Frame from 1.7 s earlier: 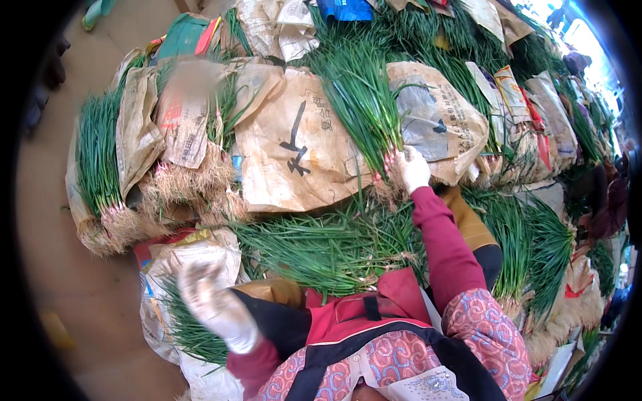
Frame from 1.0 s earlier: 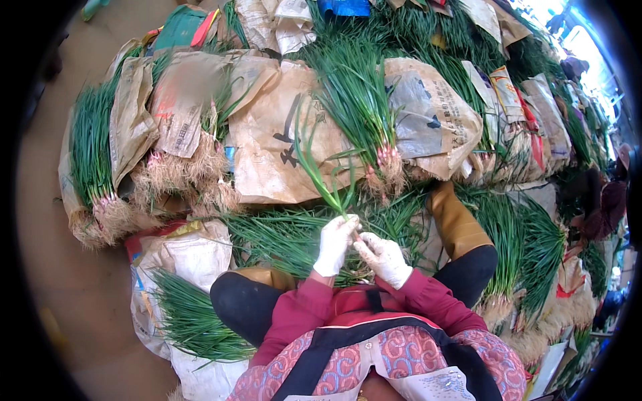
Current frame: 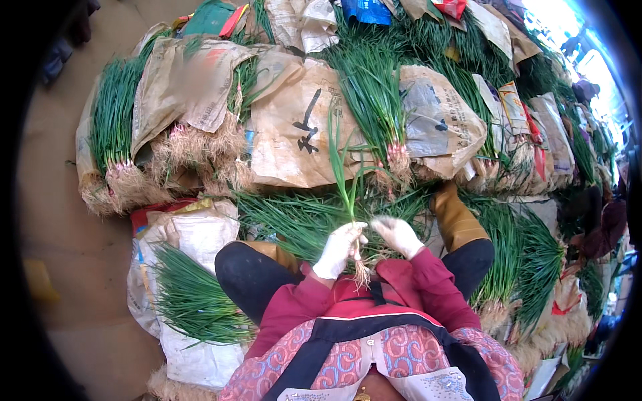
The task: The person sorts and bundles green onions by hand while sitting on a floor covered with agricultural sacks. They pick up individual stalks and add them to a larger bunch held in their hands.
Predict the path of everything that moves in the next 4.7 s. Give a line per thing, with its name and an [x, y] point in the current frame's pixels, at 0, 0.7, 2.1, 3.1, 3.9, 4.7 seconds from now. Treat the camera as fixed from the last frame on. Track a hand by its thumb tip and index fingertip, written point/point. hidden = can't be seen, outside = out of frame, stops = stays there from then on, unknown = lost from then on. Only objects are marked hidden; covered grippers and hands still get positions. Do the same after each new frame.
bunch of green onions: [348, 198] [347, 189] [318, 169] [319, 178] [320, 186] [318, 176]
green onion stalk: hidden hidden hidden [377, 141] [336, 175] hidden
left hand: [360, 228]/[367, 225] [345, 214]/[360, 213] [351, 188]/[358, 185] [351, 196]/[357, 192] [355, 203]/[356, 205] [343, 199]/[352, 204]
right hand: [375, 225]/[379, 220] [386, 218]/[383, 218] [404, 145]/[406, 149] [394, 158]/[384, 170] [365, 192]/[361, 197] [370, 225]/[369, 223]

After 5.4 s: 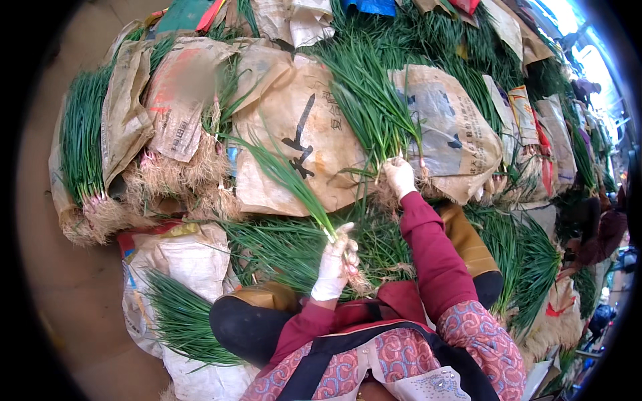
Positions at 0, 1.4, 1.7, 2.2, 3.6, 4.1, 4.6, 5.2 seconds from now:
bunch of green onions: [311, 204] [324, 212] [313, 212] [316, 200] [332, 216] [329, 217] [319, 218] [315, 206]
left hand: [346, 236]/[352, 225] [364, 246]/[359, 245] [348, 237]/[351, 236] [351, 239]/[352, 224] [363, 256]/[368, 245] [358, 245]/[361, 246] [354, 246]/[352, 247] [356, 243]/[358, 228]
right hand: [385, 164]/[386, 164] [360, 218]/[365, 221] [366, 215]/[363, 220] [384, 157]/[393, 153] [369, 213]/[363, 216] [374, 225]/[368, 234] [354, 234]/[360, 238] [421, 157]/[427, 156]

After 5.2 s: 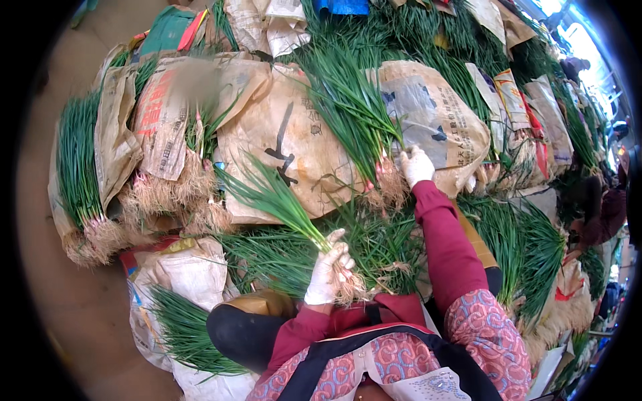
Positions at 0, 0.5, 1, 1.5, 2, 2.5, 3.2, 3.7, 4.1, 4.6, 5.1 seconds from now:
bunch of green onions: [296, 216] [303, 220] [307, 223] [299, 223] [302, 221] [285, 217] [295, 218] [308, 224] [297, 219] [298, 214] [302, 220]
green onion stalk: [386, 122] [337, 206] hidden hidden hidden hidden hidden hidden hidden hidden hidden
left hand: [339, 248]/[340, 233] [346, 243]/[345, 236] [345, 251]/[344, 249] [334, 251]/[337, 246] [331, 249]/[342, 243] [313, 243]/[324, 242] [335, 245]/[335, 238] [342, 249]/[340, 245] [335, 250]/[330, 237] [338, 250]/[334, 231] [342, 249]/[340, 241]
right hand: [402, 155]/[408, 152] [357, 246]/[358, 247] [338, 229]/[336, 231] [381, 213]/[378, 233] [336, 230]/[332, 231] [360, 236]/[359, 237] [361, 223]/[363, 225] [341, 235]/[339, 239] [357, 226]/[366, 222] [373, 166]/[376, 165] [352, 250]/[353, 248]

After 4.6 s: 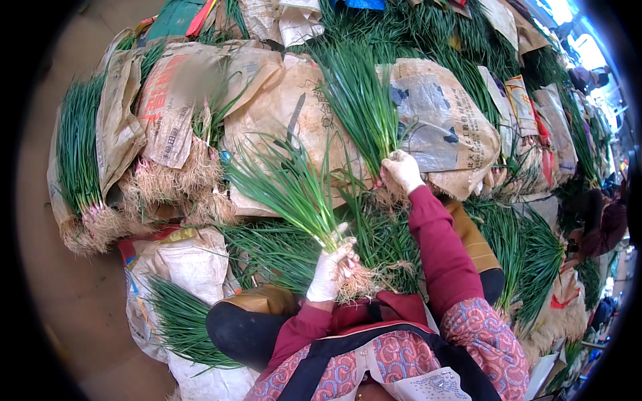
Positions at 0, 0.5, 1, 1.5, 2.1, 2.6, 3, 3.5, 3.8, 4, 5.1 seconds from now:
bunch of green onions: [306, 208] [310, 214] [312, 213] [308, 209] [320, 212] [308, 209] [307, 210] [310, 211] [318, 207] [315, 214] [320, 225]
left hand: [346, 246]/[341, 227] [349, 245]/[347, 237] [349, 248]/[345, 242] [348, 246]/[346, 230] [357, 251]/[356, 245] [345, 248]/[342, 229] [345, 247]/[344, 235] [352, 249]/[352, 242] [357, 248]/[354, 239] [356, 251]/[353, 244] [337, 248]/[342, 238]
right hand: [383, 163]/[385, 161] [360, 247]/[360, 245] [358, 233]/[358, 234] [389, 169]/[391, 173] [351, 219]/[350, 228] [377, 178]/[383, 174] [380, 188]/[380, 188] [345, 214]/[335, 217] [358, 224]/[348, 227] [354, 223]/[349, 221] [345, 267]/[338, 263]

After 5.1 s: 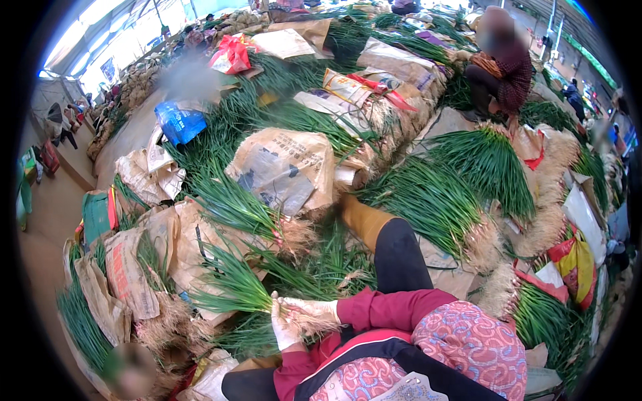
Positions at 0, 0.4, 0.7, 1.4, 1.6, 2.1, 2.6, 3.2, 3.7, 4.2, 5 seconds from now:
bunch of green onions: [251, 294] [241, 292] [230, 288] [239, 290] [243, 292] [249, 288] [258, 285] [275, 284] [247, 292] [247, 288] [254, 292]
left hand: [275, 301]/[275, 293] [274, 297]/[273, 295] [265, 298]/[262, 287] [278, 294]/[275, 289] [278, 292]/[277, 286] [286, 295]/[286, 289] [297, 301]/[297, 294] [309, 303]/[310, 298] [287, 301]/[284, 296] [285, 297]/[285, 288] [291, 297]/[293, 291]
right hand: [288, 309]/[283, 310] [309, 339]/[324, 344] [295, 261]/[294, 254] [290, 247]/[295, 244] [290, 243]/[293, 239] [269, 277]/[274, 288] [285, 280]/[282, 289] [305, 279]/[297, 285] [316, 291]/[326, 283] [281, 222]/[283, 224] [278, 274]/[275, 286]

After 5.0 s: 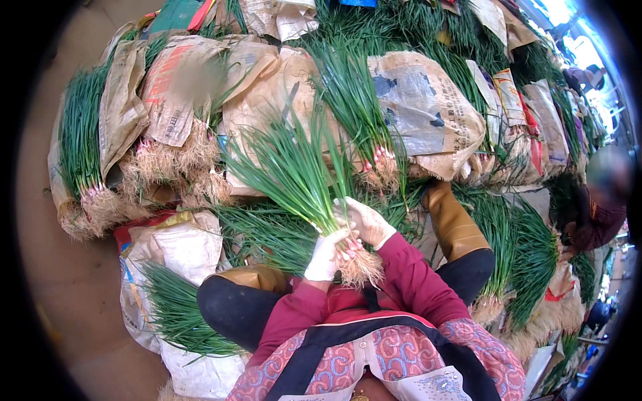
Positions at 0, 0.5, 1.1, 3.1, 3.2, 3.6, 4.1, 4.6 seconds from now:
left hand: [345, 232]/[349, 225] [343, 236]/[342, 226] [340, 230]/[342, 215] [338, 226]/[341, 215] [338, 226]/[340, 215] [339, 225]/[341, 214] [339, 224]/[341, 213] [344, 232]/[347, 222]
right hand: [348, 198]/[333, 205] [345, 203]/[338, 210] [376, 156]/[378, 150] [363, 229]/[364, 229] [361, 241]/[364, 240] [384, 157]/[389, 162] [388, 175]/[390, 178] [354, 238]/[356, 236]

